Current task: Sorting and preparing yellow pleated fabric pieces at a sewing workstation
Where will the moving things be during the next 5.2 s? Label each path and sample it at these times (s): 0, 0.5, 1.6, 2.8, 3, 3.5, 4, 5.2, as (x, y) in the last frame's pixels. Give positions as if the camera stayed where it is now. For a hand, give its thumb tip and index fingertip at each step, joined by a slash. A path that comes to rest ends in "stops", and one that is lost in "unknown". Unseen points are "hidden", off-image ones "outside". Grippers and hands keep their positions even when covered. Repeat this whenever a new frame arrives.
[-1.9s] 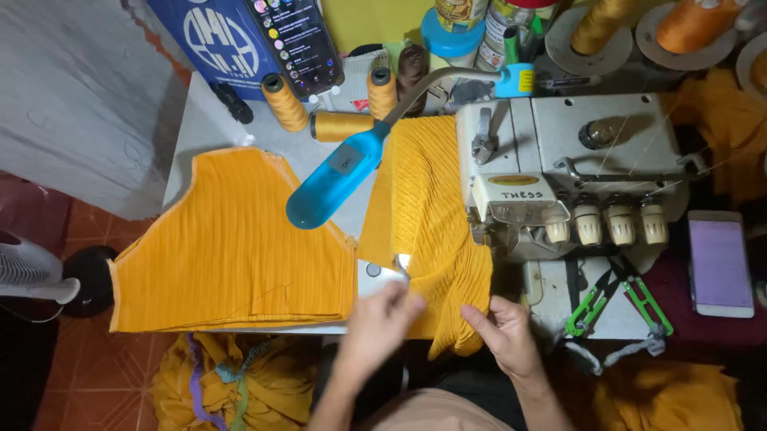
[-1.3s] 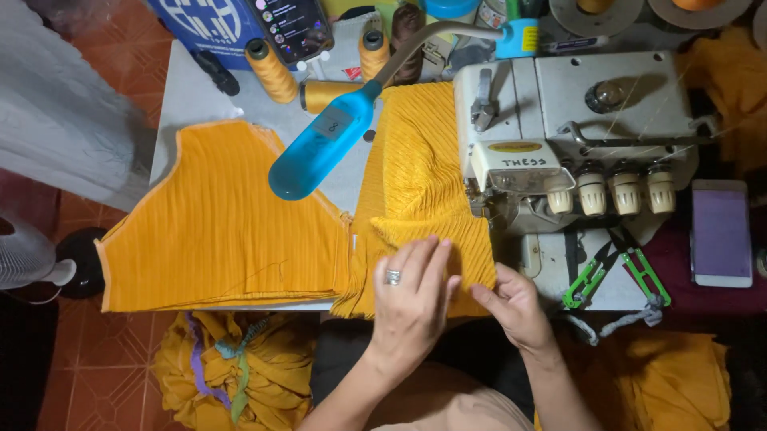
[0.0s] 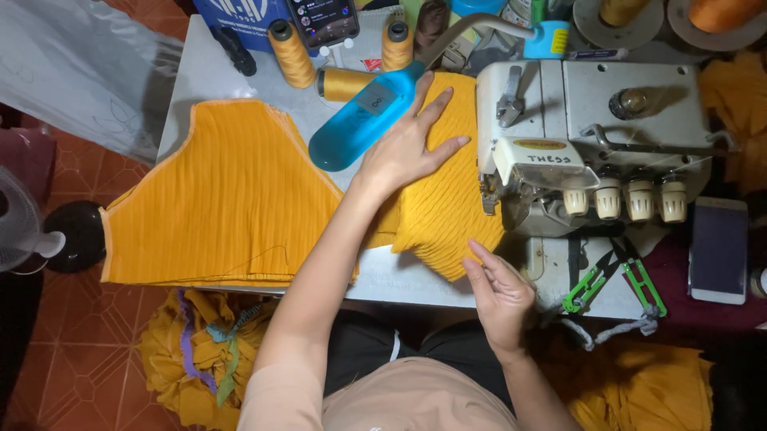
yellow pleated fabric piece: (441, 201) (431, 171) (414, 194) (427, 223) (440, 230) (440, 239) (442, 236) (405, 219)
left hand: (464, 138)/(449, 90) (406, 72)/(394, 83) (485, 244)/(496, 218) (420, 212)/(455, 195) (452, 223)/(452, 215) (495, 214)/(476, 208) (496, 205)/(479, 203) (494, 249)/(503, 210)
right hand: (467, 264)/(473, 244) (427, 249)/(444, 225) (492, 260)/(495, 254) (471, 264)/(474, 253) (472, 265)/(474, 253) (483, 276)/(487, 251) (491, 267)/(486, 253) (488, 280)/(482, 294)

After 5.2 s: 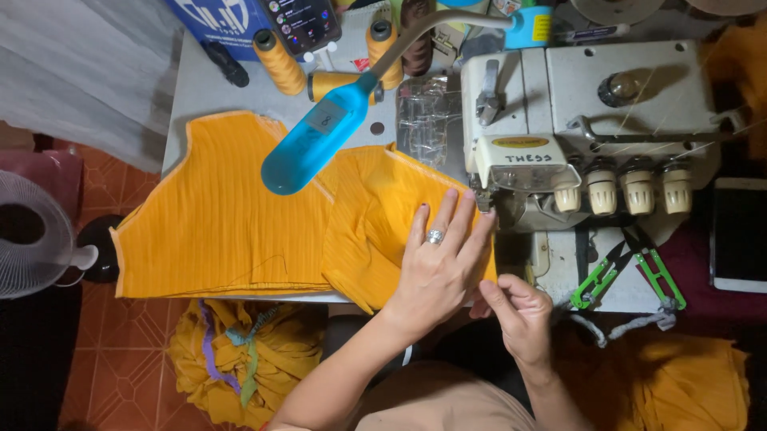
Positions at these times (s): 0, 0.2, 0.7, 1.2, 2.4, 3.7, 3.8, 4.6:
yellow pleated fabric piece: (393, 227) (393, 220) (383, 202) (367, 203) (243, 210) (317, 331) (346, 321) (454, 280)
green thread snips: (656, 273) (656, 273) (656, 273) (647, 274) (672, 280) (654, 281) stops
left hand: (482, 256)/(489, 215) (477, 247)/(464, 231) (467, 207)/(454, 175) (437, 137)/(409, 126) (75, 203)/(76, 175) (286, 281)/(298, 262) (323, 231)/(340, 220) (464, 228)/(465, 187)
right hand: (483, 285)/(478, 299) (486, 281)/(478, 297) (502, 238)/(495, 263) (637, 289)/(668, 274) (669, 296)/(686, 277) (386, 378)/(364, 338) (405, 375)/(392, 335) (470, 335)/(466, 344)

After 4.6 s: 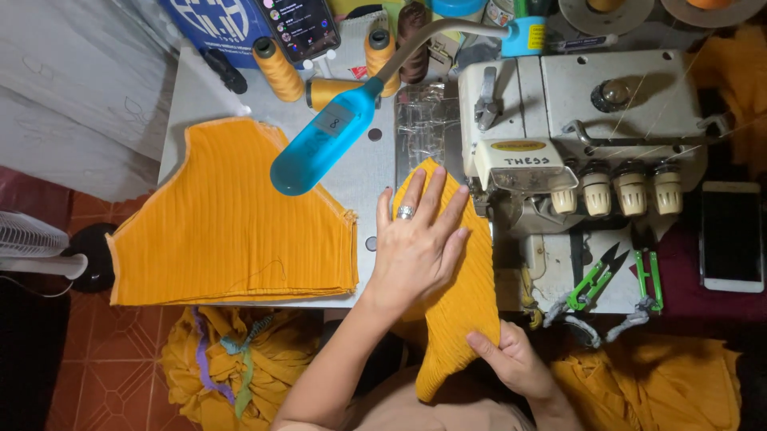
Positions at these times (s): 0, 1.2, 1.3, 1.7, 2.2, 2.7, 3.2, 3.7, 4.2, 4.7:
yellow pleated fabric piece: (455, 281) (429, 227) (430, 223) (434, 236) (415, 227) (422, 213) (425, 198) (420, 165) (409, 199) (397, 193)
left hand: (465, 230)/(465, 189) (439, 89)/(419, 81) (427, 77)/(413, 72) (407, 244)/(384, 202) (465, 278)/(462, 244) (462, 209)/(455, 164) (454, 129)/(441, 91) (419, 80)/(400, 100) (380, 159)/(375, 127) (478, 258)/(487, 228)
right hand: (471, 336)/(467, 346) (486, 288)/(472, 277) (486, 284)/(476, 280) (469, 306)/(461, 286) (477, 329)/(497, 288) (472, 309)/(478, 284) (469, 263)/(469, 237) (438, 257)/(446, 227) (435, 255)/(433, 253) (494, 284)/(502, 258)

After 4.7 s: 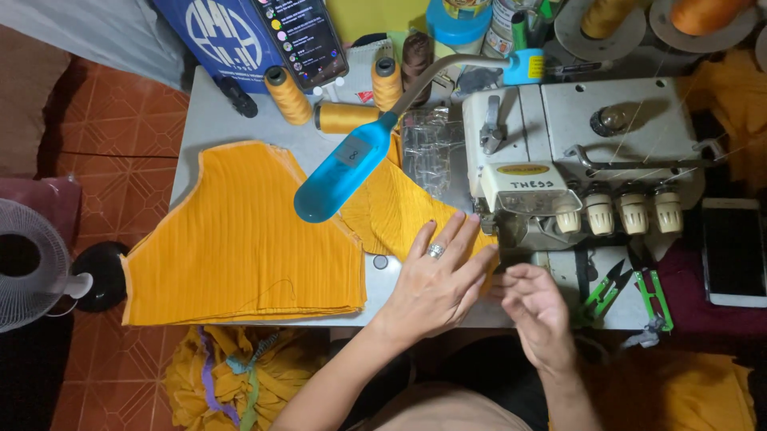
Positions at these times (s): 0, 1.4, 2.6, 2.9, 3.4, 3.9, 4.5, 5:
yellow pleated fabric piece: (405, 213) (428, 255) (430, 255) (428, 255) (427, 258) (409, 250) (407, 236) (384, 207)
left hand: (484, 276)/(493, 247) (445, 243)/(464, 232) (478, 246)/(474, 236) (475, 244)/(470, 231) (476, 230)/(458, 225) (486, 281)/(491, 237) (484, 263)/(466, 237) (467, 213)/(450, 180)
right hand: (500, 301)/(507, 276) (490, 291)/(502, 271) (524, 282)/(500, 272) (491, 289)/(492, 272) (467, 304)/(472, 293) (483, 314)/(483, 326) (487, 274)/(492, 284) (619, 279)/(622, 289)

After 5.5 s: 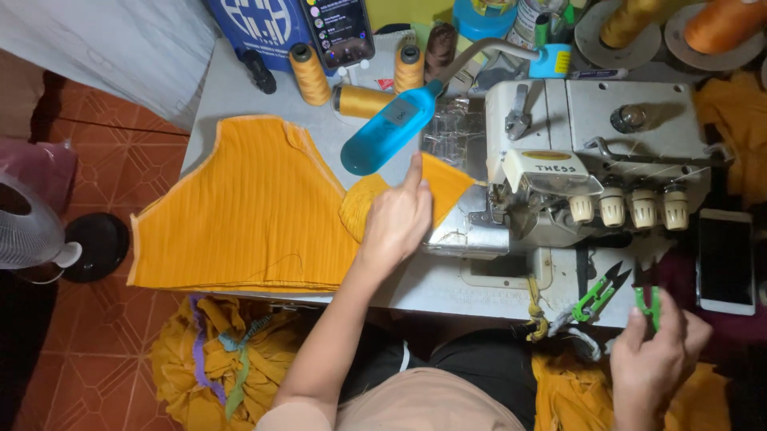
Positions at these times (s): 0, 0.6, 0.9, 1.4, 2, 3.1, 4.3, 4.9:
yellow pleated fabric piece: (407, 194) (405, 202) (407, 223) (464, 321) (449, 314) (389, 360) (367, 343) (243, 161)
green thread snips: (647, 299) (494, 238) (653, 291) (645, 287) stops
left hand: (424, 184)/(416, 152) (455, 238)/(429, 220) (442, 269)/(443, 259) (453, 361)/(467, 323) (321, 369)/(335, 348) (226, 407)/(225, 420) (159, 390)/(161, 400) (62, 221)/(77, 229)
right hand: (631, 309)/(655, 292) (510, 262)/(511, 235) (648, 305)/(669, 292) (509, 313)/(497, 303) (513, 284)/(502, 268) (467, 323)/(450, 321) (533, 357)/(531, 332) (354, 231)/(335, 233)

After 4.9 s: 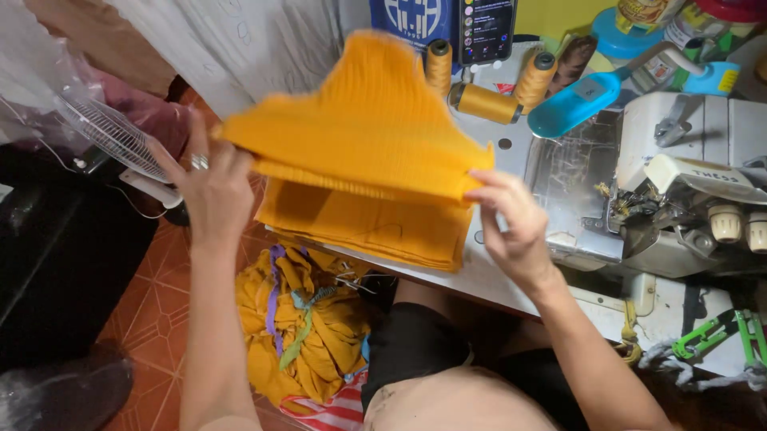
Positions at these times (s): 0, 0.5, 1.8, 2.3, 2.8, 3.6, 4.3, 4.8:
yellow pleated fabric piece: (366, 134) (381, 179) (367, 183) stops
yellow pleated fabric piece: hidden hidden outside outside outside (492, 327) (553, 288) (565, 280)
left hand: (244, 148)/(251, 157) (287, 242)/(287, 218) outside (616, 422)/(628, 402) outside (398, 247)/(411, 238) (587, 234)/(608, 224) (620, 238)/(625, 200)
right hand: (483, 199)/(468, 197) (495, 268)/(478, 261) outside outside (707, 426)/(719, 428) (625, 378)/(605, 353) (568, 387)/(557, 389) (583, 395)/(581, 405)

